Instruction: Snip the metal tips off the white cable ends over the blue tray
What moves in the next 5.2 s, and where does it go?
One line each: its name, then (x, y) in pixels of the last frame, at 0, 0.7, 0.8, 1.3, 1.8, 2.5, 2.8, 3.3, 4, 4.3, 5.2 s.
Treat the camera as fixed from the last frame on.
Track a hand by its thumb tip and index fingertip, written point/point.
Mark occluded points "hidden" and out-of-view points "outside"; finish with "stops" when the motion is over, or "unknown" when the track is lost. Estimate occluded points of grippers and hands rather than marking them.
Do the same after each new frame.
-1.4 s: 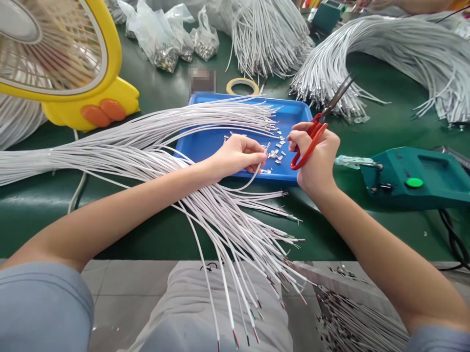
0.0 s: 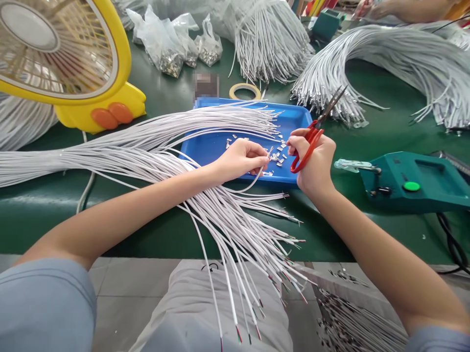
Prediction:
red-handled scissors: (314, 129) (313, 131) (313, 130) (313, 131) (312, 135) (325, 141) (319, 141) (313, 141) (303, 145) (300, 146) (304, 142)
white cable: (257, 177) (257, 178) (257, 178) (257, 178) (254, 175) (260, 175) (257, 178) (253, 178) (247, 179) (247, 180) (252, 177)
left hand: (271, 160)/(271, 165) (271, 161)/(271, 165) (272, 161)/(271, 165) (273, 161)/(271, 166) (272, 149)/(271, 149) (282, 156)/(275, 159) (282, 159)/(274, 159) (285, 168)/(269, 161) (284, 167)/(265, 162) (281, 169)/(263, 163) (280, 163)/(272, 166)
right hand: (290, 138)/(291, 139) (288, 139)/(290, 140) (288, 139)/(290, 140) (287, 140)/(289, 141) (281, 144)/(285, 134) (288, 146)/(286, 139) (286, 146)/(288, 142) (280, 148)/(284, 144) (270, 154)/(276, 151) (267, 156)/(279, 157) (276, 156)/(284, 157)

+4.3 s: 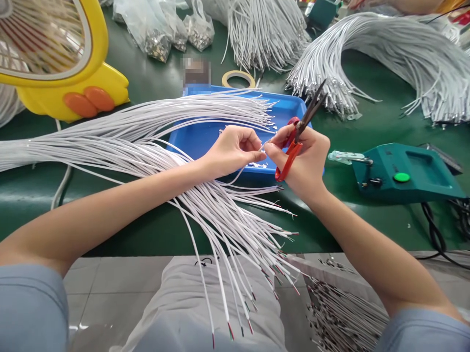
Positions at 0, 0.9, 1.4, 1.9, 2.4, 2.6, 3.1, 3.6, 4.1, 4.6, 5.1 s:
red-handled scissors: (297, 134) (301, 130) (297, 124) (300, 127) (283, 134) (276, 137) (270, 143) (269, 143) (284, 132) (319, 116) (316, 121)
white cable: (240, 172) (246, 169) (244, 164) (244, 168) (239, 163) (237, 162) (236, 163) (236, 164) (237, 161) (244, 171) (246, 174)
left hand: (276, 160)/(258, 154) (275, 153)/(267, 157) (266, 135)/(264, 140) (264, 140)/(264, 151) (258, 126)/(260, 133) (254, 120)/(256, 127) (262, 129)/(264, 134) (260, 130)/(264, 138) (258, 120)/(257, 123) (270, 145)/(268, 150) (272, 150)/(267, 160)
right hand: (262, 146)/(275, 146) (271, 146)/(279, 147) (278, 131)/(279, 137) (270, 137)/(277, 133) (266, 142)/(275, 149) (264, 143)/(284, 153) (261, 150)/(279, 157) (259, 153)/(281, 159) (269, 141)/(284, 150) (274, 135)/(287, 135) (268, 141)/(286, 140)

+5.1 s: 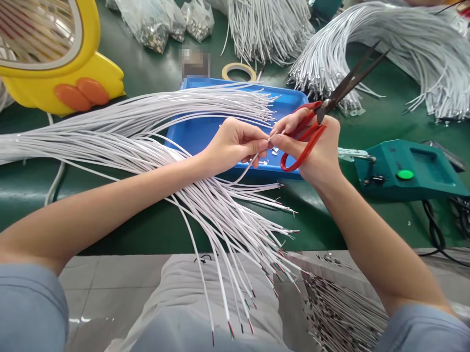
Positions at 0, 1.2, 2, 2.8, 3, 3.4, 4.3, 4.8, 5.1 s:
red-handled scissors: (322, 114) (313, 107) (323, 108) (312, 121) (295, 151) (327, 104) (319, 112) (323, 104) (337, 94)
white cable: (246, 170) (241, 167) (245, 167) (239, 166) (239, 164) (244, 163) (247, 166) (241, 170) (274, 218)
left hand: (274, 145)/(268, 156) (275, 152)/(263, 148) (283, 139)/(268, 144) (279, 146)/(263, 145) (270, 135)/(260, 138) (271, 129)/(265, 136) (280, 136)/(267, 148) (291, 124)/(280, 144) (315, 245)/(309, 231)
right hand: (270, 136)/(288, 135) (269, 141)/(284, 136) (274, 131)/(290, 132) (262, 140)/(289, 142) (254, 155)/(277, 160) (287, 119)/(294, 121) (268, 131)/(287, 137) (287, 117)/(290, 119) (300, 105)/(299, 109)

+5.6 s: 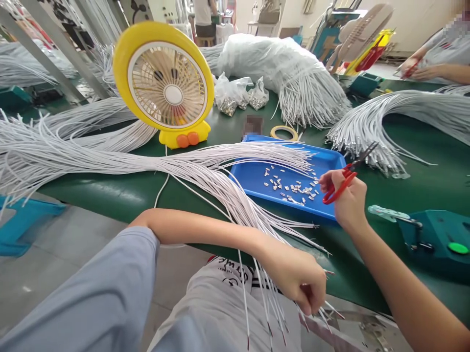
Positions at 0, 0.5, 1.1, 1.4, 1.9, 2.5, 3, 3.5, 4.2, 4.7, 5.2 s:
red-handled scissors: (348, 172) (366, 173) (410, 180) (398, 181) (369, 181) (361, 182) (364, 183) (348, 184) (354, 183) (360, 186) (341, 183)
white cable: hidden hidden (301, 157) (331, 278) (295, 204) (296, 205) (292, 206) (291, 205) (290, 206) (295, 208) (294, 195)
left hand: (316, 317)/(306, 318) (260, 158)/(261, 164) (283, 158)/(276, 162) (331, 262)/(322, 263) (324, 194)/(311, 199) (308, 188)/(312, 190) (322, 197)/(307, 196) (325, 198)/(305, 193) (322, 203)/(306, 197) (320, 201)/(315, 199) (313, 178)/(314, 177)
right hand: (333, 169)/(324, 180) (356, 169)/(333, 177) (399, 170)/(367, 175) (397, 167)/(365, 175) (326, 185)/(336, 181) (320, 187)/(330, 186) (321, 186)/(329, 188) (314, 187)/(323, 192) (315, 188)/(330, 193) (318, 188)/(331, 192) (323, 179)/(323, 192)

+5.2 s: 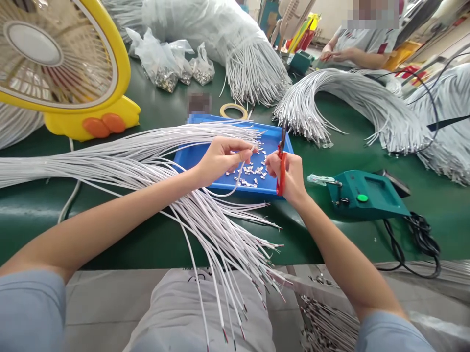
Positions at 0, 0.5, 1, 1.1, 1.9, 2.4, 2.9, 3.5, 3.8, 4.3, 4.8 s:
red-handled scissors: (282, 156) (261, 165) (259, 166) (260, 165) (259, 165) (291, 148) (287, 153) (286, 152) (287, 154) stops
white cable: (239, 177) (232, 177) (233, 179) (233, 179) (231, 177) (238, 186) (237, 189) (239, 191) (238, 192) (235, 190) (232, 191)
left hand: (255, 155)/(257, 154) (252, 153)/(250, 154) (255, 160)/(252, 162) (255, 161)/(252, 162) (245, 150)/(244, 156) (255, 168)/(256, 170) (256, 173)/(256, 174) (255, 173)/(256, 178) (260, 174)/(257, 181) (260, 178)/(250, 175) (263, 181)/(245, 175)
right hand: (265, 155)/(268, 168) (251, 174)/(269, 177) (251, 173)/(268, 177) (250, 173)/(269, 177) (250, 172)/(267, 178) (261, 162)/(272, 163) (255, 167)/(269, 167) (256, 168)/(271, 166) (255, 170)/(272, 168) (260, 167)/(266, 164) (254, 169)/(267, 172)

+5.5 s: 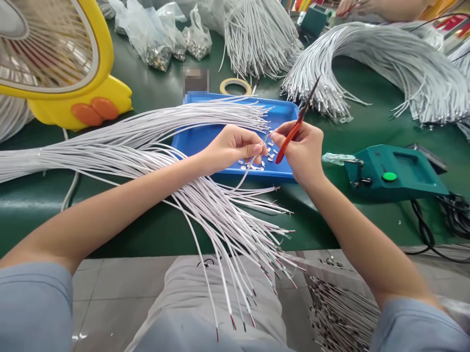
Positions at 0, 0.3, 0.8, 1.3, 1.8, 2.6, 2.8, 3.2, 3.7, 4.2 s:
red-handled scissors: (299, 121) (306, 118) (311, 121) (316, 120) (319, 116) (318, 116) (319, 118) (330, 115) (328, 116) (320, 120)
white cable: (248, 170) (249, 166) (273, 245) hidden hidden hidden hidden hidden hidden hidden
white cable: hidden hidden hidden hidden hidden (224, 112) (225, 115) (247, 128) (269, 224) (260, 197)
left hand: (274, 148)/(266, 156) (277, 143)/(271, 152) (314, 270)/(289, 262) (282, 197)/(274, 192) (205, 119)/(207, 125) (203, 117)/(209, 123) (204, 120)/(208, 126) (236, 128)/(243, 131) (285, 238)/(288, 249) (289, 201)/(285, 200)
right hand: (273, 137)/(278, 135) (280, 129)/(284, 129) (283, 128)/(286, 129) (287, 126)/(289, 128) (292, 124)/(293, 126) (291, 125)/(292, 126) (291, 125)/(292, 126) (299, 122)/(301, 122) (297, 123)/(300, 123) (290, 127)/(292, 129)

